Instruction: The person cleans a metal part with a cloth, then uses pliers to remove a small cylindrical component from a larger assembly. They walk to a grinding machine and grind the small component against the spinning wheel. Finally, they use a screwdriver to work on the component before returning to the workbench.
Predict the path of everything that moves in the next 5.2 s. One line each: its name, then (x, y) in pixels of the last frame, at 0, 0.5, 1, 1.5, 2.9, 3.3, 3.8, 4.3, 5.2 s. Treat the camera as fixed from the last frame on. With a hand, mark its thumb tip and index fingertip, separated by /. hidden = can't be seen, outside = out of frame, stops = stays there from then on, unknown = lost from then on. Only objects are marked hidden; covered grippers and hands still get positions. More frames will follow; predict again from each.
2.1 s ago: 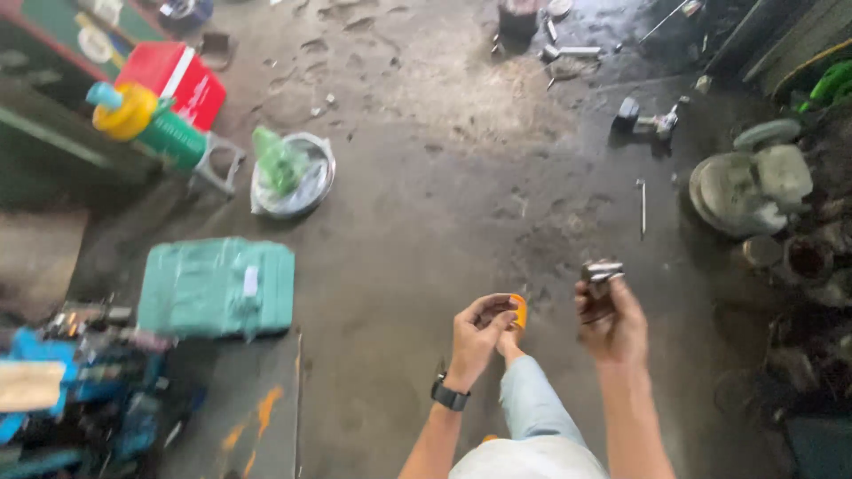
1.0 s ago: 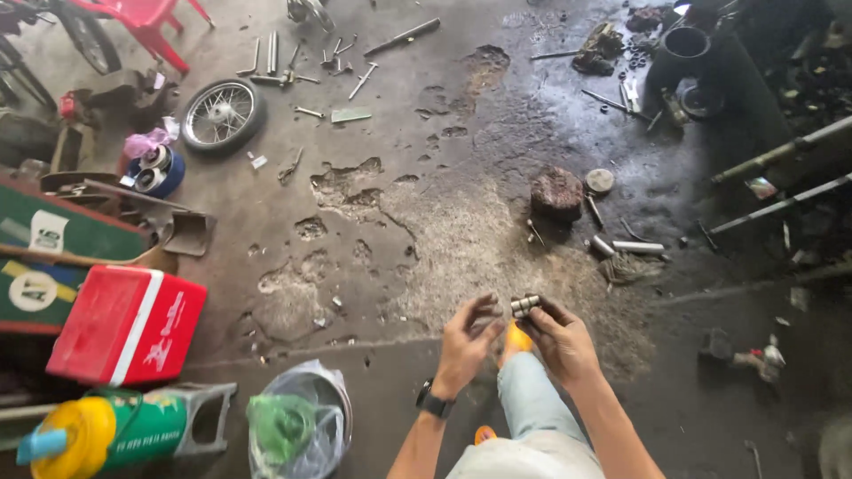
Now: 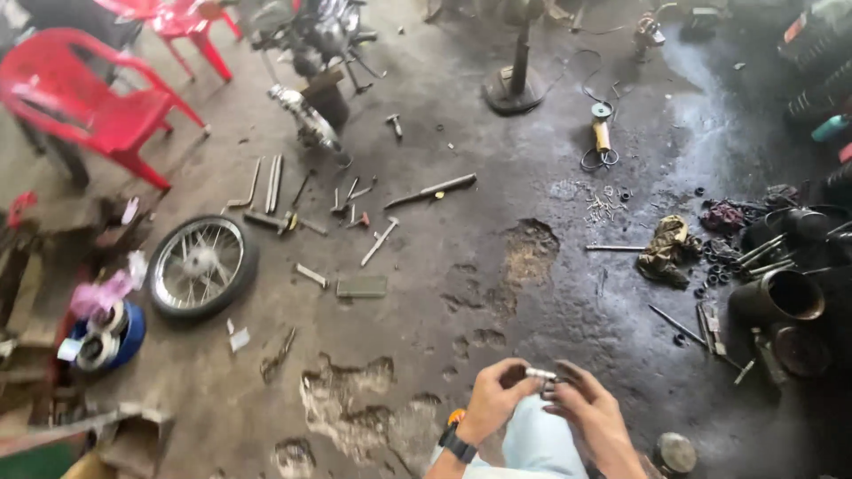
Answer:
small cylindrical metal part: (542, 377) (511, 157) (449, 74) outside outside outside outside outside outside
left hand: (533, 385)/(533, 373) (508, 162)/(507, 157) (447, 76)/(446, 77) outside outside outside outside outside outside
right hand: (564, 392)/(560, 366) (553, 190)/(543, 194) (472, 55)/(468, 57) outside outside outside outside outside outside

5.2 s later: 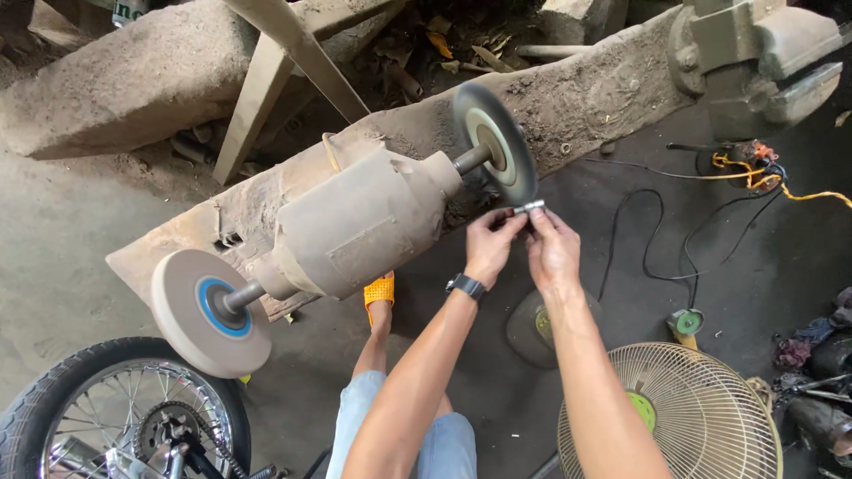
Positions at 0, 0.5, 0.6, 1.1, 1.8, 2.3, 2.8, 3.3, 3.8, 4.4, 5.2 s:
small cylindrical metal part: (528, 208) (512, 210) (508, 216) (533, 202) (510, 220) (537, 201) (508, 220) (532, 202) (509, 217) (535, 201) (531, 205)
left hand: (527, 216)/(515, 213) (511, 221)/(501, 213) (507, 229)/(495, 216) (534, 213)/(523, 207) (511, 234)/(496, 218) (540, 211)/(526, 207) (507, 233)/(494, 221) (536, 210)/(523, 206) (510, 228)/(498, 218) (538, 208)/(526, 206) (531, 214)/(518, 208)
right hand: (531, 210)/(532, 205) (515, 212)/(517, 200) (510, 221)/(511, 206) (536, 205)/(541, 197) (511, 229)/(516, 212) (539, 204)/(546, 189) (512, 229)/(515, 209) (536, 204)/(541, 194) (513, 223)/(518, 209) (540, 203)/(544, 191) (533, 211)/(537, 200)

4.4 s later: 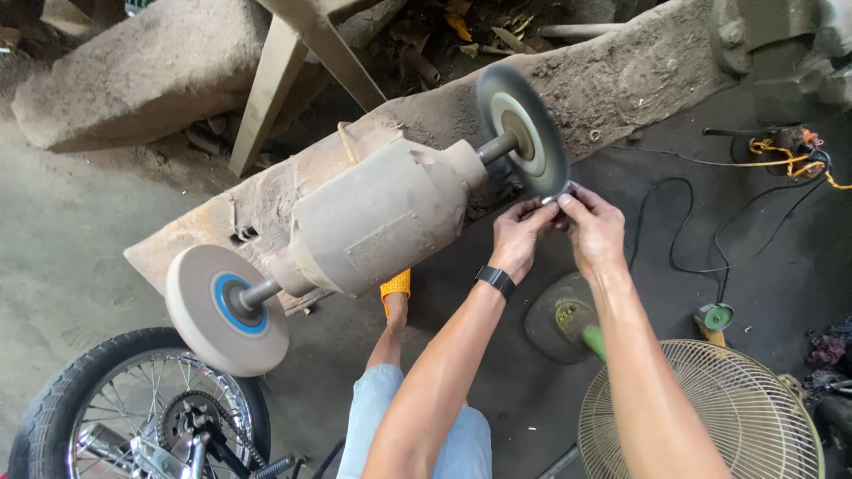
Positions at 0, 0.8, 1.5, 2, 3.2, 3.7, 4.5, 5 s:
small cylindrical metal part: (555, 196) (551, 200) (532, 215) (557, 197) (557, 196) (540, 206) (554, 199) (535, 217)
left hand: (559, 204)/(545, 201) (551, 210)/(537, 203) (532, 230)/(517, 216) (558, 208)/(543, 203) (561, 205)/(546, 203) (542, 219)/(528, 210) (563, 203)/(550, 200) (538, 232)/(522, 216)
right hand: (561, 198)/(566, 185) (554, 207)/(558, 195) (533, 224)/(540, 203) (560, 201)/(568, 188) (561, 202)/(566, 190) (546, 212)/(552, 195) (565, 196)/(573, 183) (540, 225)/(546, 203)

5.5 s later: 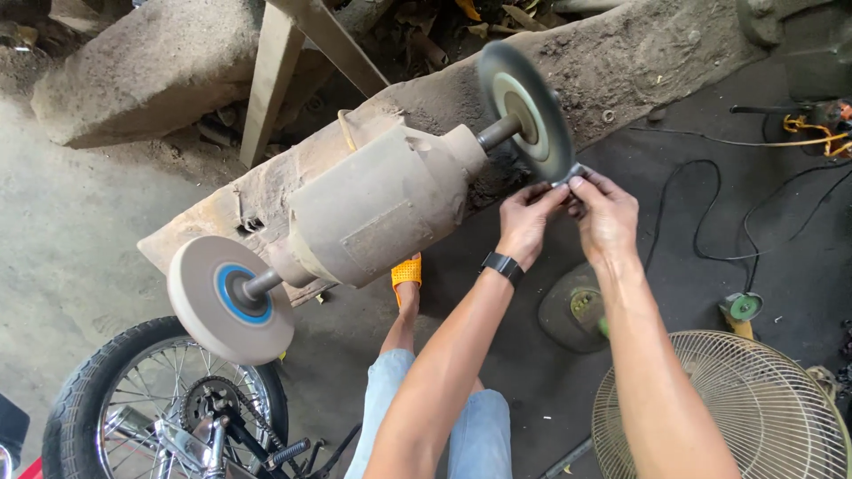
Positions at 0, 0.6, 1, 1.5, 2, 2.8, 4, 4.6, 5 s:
small cylindrical metal part: (566, 177) (540, 208) (563, 178) (534, 203) (562, 179) (535, 212) (545, 194) (535, 192) (552, 197)
left hand: (566, 186)/(553, 185) (542, 223)/(525, 204) (568, 189)/(552, 186) (537, 220)/(523, 205) (562, 187)/(546, 184) (541, 227)/(523, 211) (548, 210)/(533, 197) (536, 209)/(522, 195) (551, 209)/(537, 200)
right hand: (574, 182)/(581, 170) (542, 219)/(550, 197) (568, 183)/(574, 171) (537, 212)/(542, 192) (568, 184)/(574, 172) (540, 222)/(545, 203) (547, 203)/(555, 183) (535, 201)/(542, 183) (554, 205)/(559, 189)

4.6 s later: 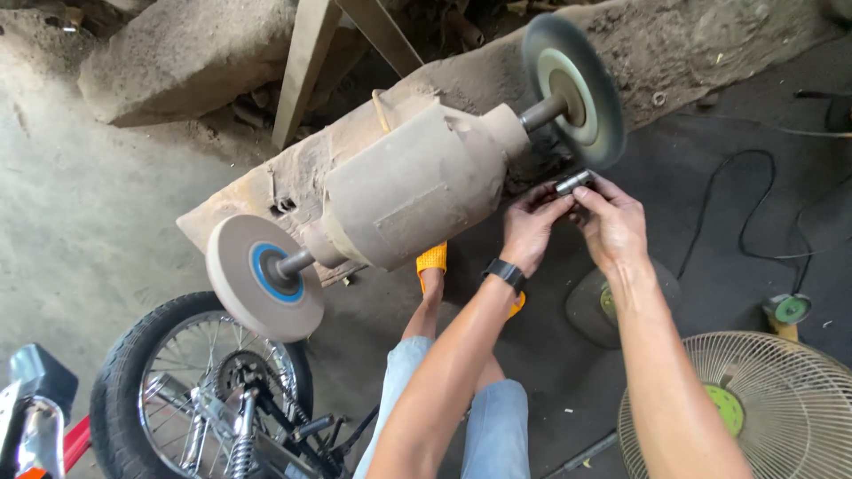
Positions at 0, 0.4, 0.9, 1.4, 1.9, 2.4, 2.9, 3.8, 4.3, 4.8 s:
small cylindrical metal part: (574, 182) (592, 188) (587, 177) (588, 190) (588, 181) (608, 171) (562, 215) (594, 178) (568, 183) (598, 177)
left hand: (574, 200)/(559, 184) (590, 201)/(575, 190) (593, 188)/(580, 181) (589, 202)/(572, 193) (597, 193)/(580, 186) (607, 184)/(590, 175) (565, 231)/(548, 210) (602, 187)/(589, 181) (575, 198)/(559, 189) (612, 186)/(595, 180)
right hand: (574, 192)/(582, 173) (594, 196)/(600, 179) (598, 182)/(607, 170) (592, 198)/(598, 183) (593, 186)/(601, 173) (615, 179)/(621, 164) (569, 239)/(589, 199) (593, 186)/(595, 172) (569, 197)/(565, 183) (603, 191)/(606, 171)

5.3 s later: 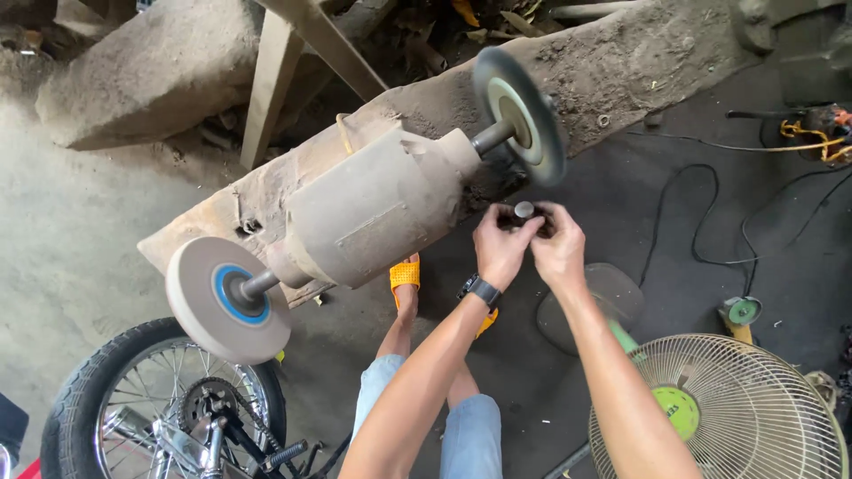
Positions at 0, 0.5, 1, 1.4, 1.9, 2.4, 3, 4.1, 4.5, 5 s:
small cylindrical metal part: (523, 212) (546, 196) (542, 199) (543, 195) (523, 187) (512, 300) (543, 200) (556, 195) (532, 206) (544, 195)
left hand: (542, 222)/(519, 215) (554, 202)/(538, 198) (550, 214)/(533, 203) (551, 204)/(538, 197) (530, 195)/(517, 194) (513, 310)/(510, 291) (549, 206)/(537, 203) (562, 201)/(548, 196) (540, 220)/(520, 208) (553, 203)/(538, 194)
right hand: (533, 225)/(531, 205) (553, 206)/(550, 191) (549, 220)/(549, 199) (549, 209)/(545, 194) (530, 201)/(525, 190) (523, 333)/(527, 291) (541, 207)/(549, 194) (559, 208)/(562, 188) (519, 229)/(535, 205) (549, 209)/(550, 192)

